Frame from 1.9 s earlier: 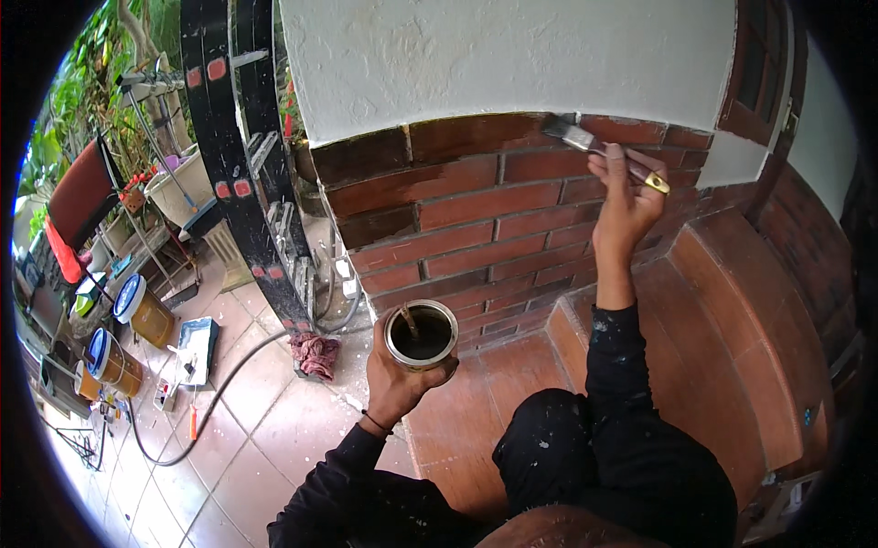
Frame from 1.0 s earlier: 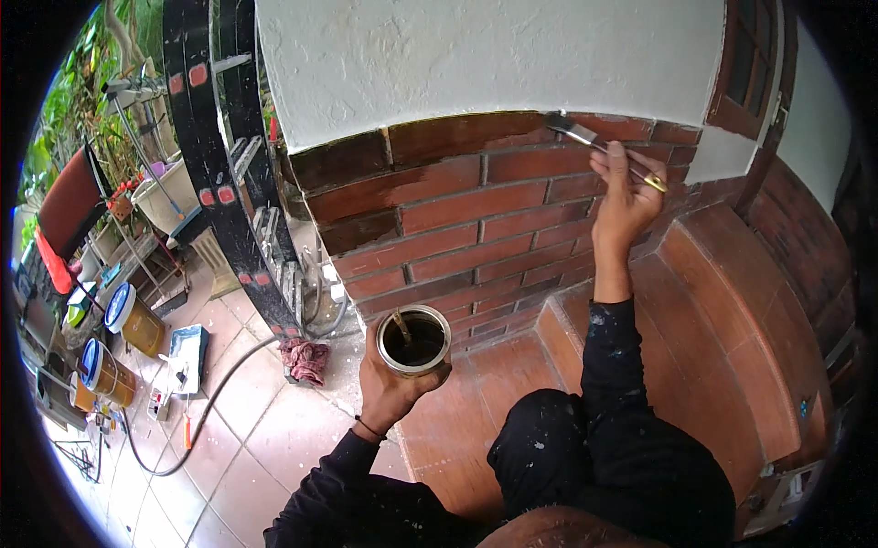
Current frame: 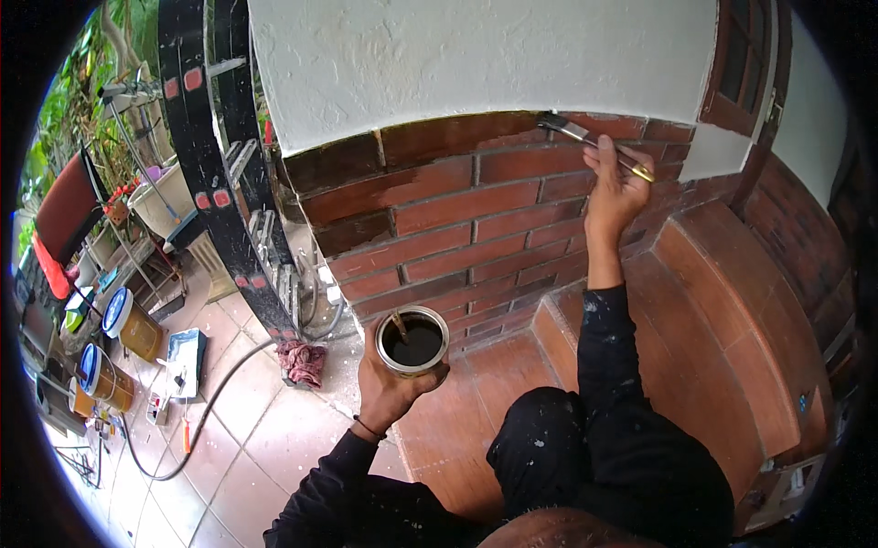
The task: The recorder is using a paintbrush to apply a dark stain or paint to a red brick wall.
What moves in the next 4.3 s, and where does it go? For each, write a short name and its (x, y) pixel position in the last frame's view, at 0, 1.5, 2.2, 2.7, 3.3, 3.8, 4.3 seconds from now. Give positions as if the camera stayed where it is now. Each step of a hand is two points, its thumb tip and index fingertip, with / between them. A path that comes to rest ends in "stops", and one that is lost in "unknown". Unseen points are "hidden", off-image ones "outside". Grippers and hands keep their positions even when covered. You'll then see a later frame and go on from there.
open metal can of dark stain: (412, 342) (420, 347) (425, 348) (428, 354) stops
paintbrush with yellow-tipped handle: (595, 142) (598, 165) (463, 201) (599, 166) (453, 222) (532, 179) (502, 195)
left hand: (444, 372)/(398, 317) (452, 374)/(403, 320) (457, 375)/(409, 323) (459, 386)/(410, 330) stops
right hand: (605, 140)/(615, 146) (596, 169)/(605, 166) (459, 204)/(462, 198) (606, 167)/(613, 165) (448, 218)/(453, 210) (533, 178)/(541, 176) (494, 192)/(499, 192)

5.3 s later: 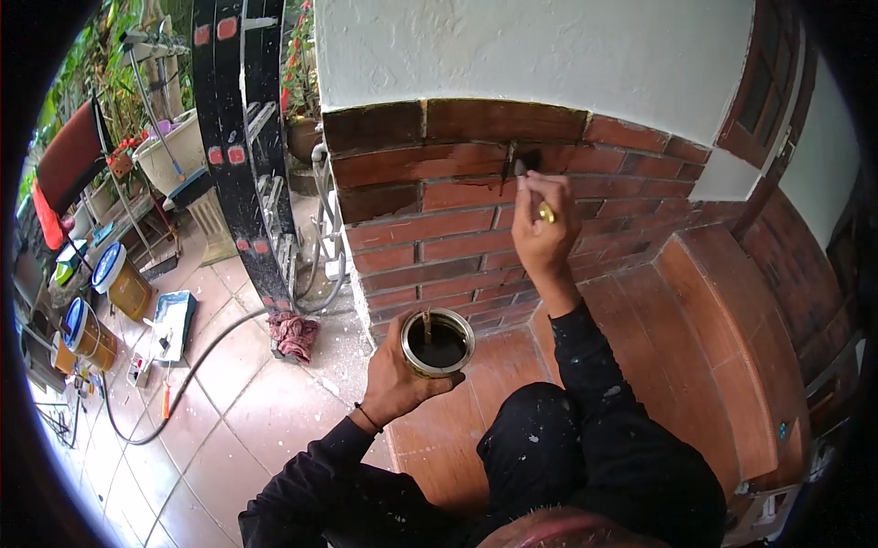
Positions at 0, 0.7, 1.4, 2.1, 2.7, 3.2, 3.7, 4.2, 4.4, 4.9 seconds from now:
open metal can of dark stain: (436, 344) (417, 333) (404, 332) (408, 324) (414, 327) (409, 319) (404, 318) (395, 305) (396, 294) (416, 297)
paintbrush with yellow-tipped handle: (534, 188) (449, 182) (505, 203) (524, 212) (450, 312) (464, 278) (453, 278) (458, 263) (464, 246) (536, 192)
left hand: (461, 378)/(420, 312) (447, 366)/(404, 307) (438, 361)/(389, 303) (439, 353)/(386, 298) (444, 359)/(393, 297) (440, 350)/(387, 292) (437, 347)/(382, 291) (431, 330)/(372, 280) (432, 318)/(374, 272) (445, 323)/(395, 275)
right hand: (523, 180)/(532, 179) (443, 185)/(450, 177) (497, 199)/(506, 196) (544, 208)/(544, 205) (442, 315)/(446, 300) (479, 254)/(481, 255) (476, 253)/(469, 261) (477, 256)/(470, 252) (482, 244)/(477, 239) (541, 196)/(548, 192)

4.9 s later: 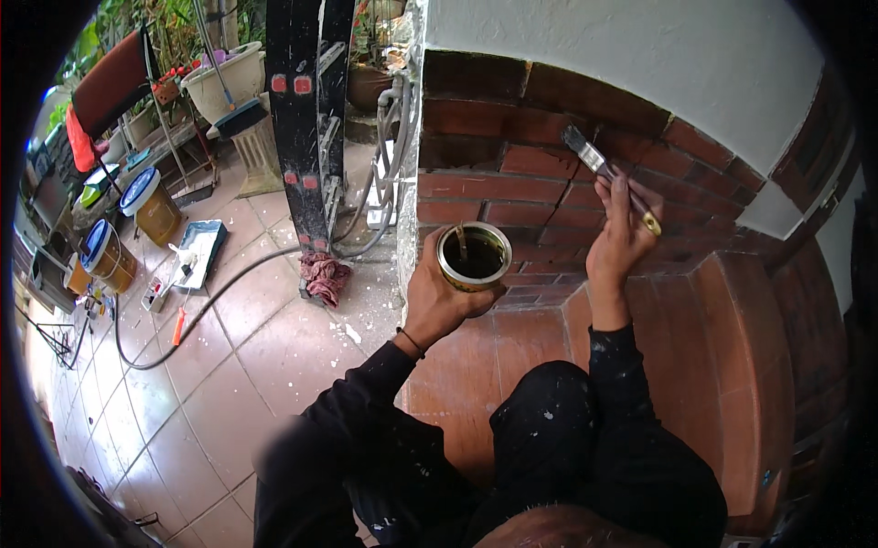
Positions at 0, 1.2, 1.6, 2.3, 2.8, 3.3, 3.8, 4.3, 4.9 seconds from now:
open metal can of dark stain: (473, 256) (460, 283) (464, 283) (470, 290) (473, 290) (473, 291) (469, 293) (481, 295) (481, 295)
paintbrush with yellow-tipped handle: (610, 177) (611, 166) (525, 156) (687, 185) (688, 173) (715, 187) (709, 168) (708, 155) (700, 151)
left hand: (498, 288)/(454, 231) (484, 319)/(445, 253) (488, 320)/(451, 256) (495, 330)/(465, 261) (497, 329)/(467, 262) (496, 332)/(465, 264) (494, 335)/(464, 267) (503, 334)/(473, 268) (503, 335)/(472, 268)
right hand: (615, 181)/(621, 179) (600, 173)/(608, 163) (520, 159)/(518, 143) (684, 188)/(685, 180) (685, 172)/(686, 163) (712, 187)/(714, 180) (720, 171)/(725, 169) (718, 157)/(717, 154) (717, 155)/(716, 152)

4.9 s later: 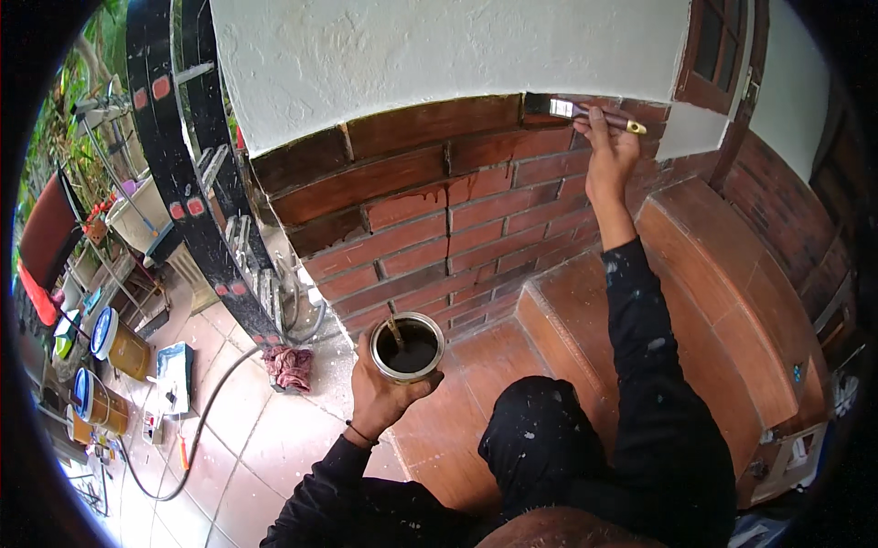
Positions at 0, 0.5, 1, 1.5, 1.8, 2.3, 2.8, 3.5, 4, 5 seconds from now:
paintbrush with yellow-tipped handle: (584, 114) (622, 117) (597, 136) (636, 122) (631, 119) (582, 135) (647, 121) (632, 136) (576, 147) (440, 201)
right hand: (603, 110)/(603, 107) (632, 114)/(634, 113) (601, 132)/(599, 123) (636, 122)/(635, 115) (636, 117)/(635, 111) (582, 131)/(580, 120) (645, 117)/(644, 111) (631, 135)/(630, 128) (580, 147)/(578, 139) (419, 206)/(436, 191)

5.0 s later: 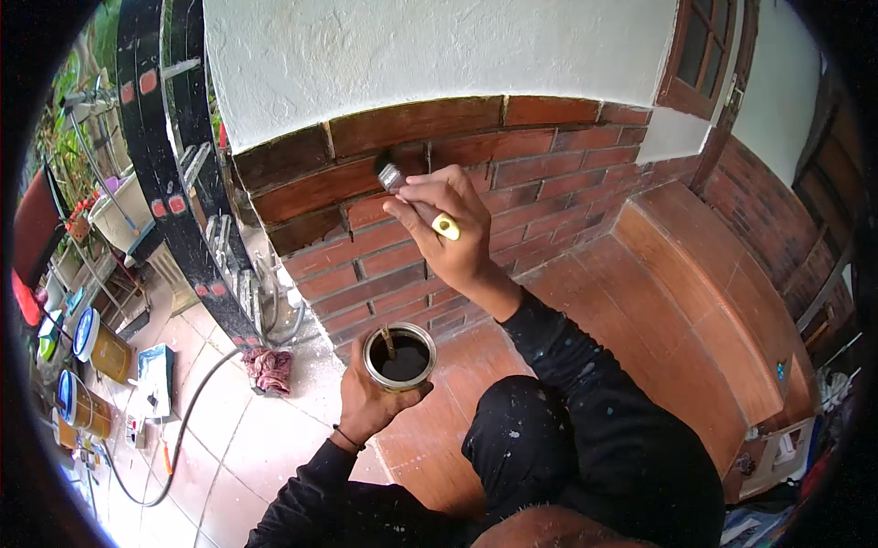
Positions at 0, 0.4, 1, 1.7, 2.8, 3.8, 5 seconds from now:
open metal can of dark stain: (399, 358) (390, 365) (395, 364) (403, 359) (371, 346) (363, 353) (362, 353)
paintbrush with yellow-tipped handle: (416, 201) (594, 148) (592, 174) (536, 169) (335, 248) (448, 229) (415, 246)
left hand: (432, 386)/(384, 334) (423, 395)/(374, 341) (428, 394)/(379, 340) (434, 391)/(386, 336) (402, 371)/(354, 326) (397, 378)/(345, 332) (395, 379)/(345, 331)
right hand: (395, 206)/(412, 191) (588, 152)/(590, 145) (587, 175)/(587, 173) (524, 168)/(524, 160) (348, 258)/(329, 254) (446, 246)/(431, 248) (415, 253)/(406, 253)

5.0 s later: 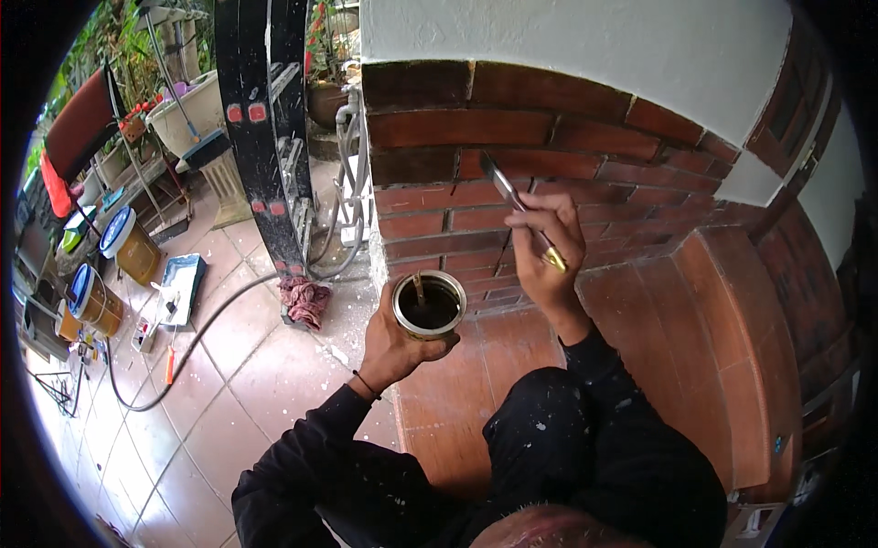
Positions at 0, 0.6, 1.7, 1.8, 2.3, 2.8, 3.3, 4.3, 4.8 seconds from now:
paintbrush with yellow-tipped handle: (521, 211) (473, 219) (414, 193) (431, 186) (475, 178) (480, 180) (424, 221) (604, 210) (594, 197)
right hand: (518, 218)/(512, 215) (472, 213)/(467, 210) (435, 205)/(419, 206) (436, 203)/(423, 205) (477, 175)/(483, 162) (478, 183)/(481, 174) (434, 231)/(424, 224) (589, 212)/(586, 204) (591, 205)/(593, 200)

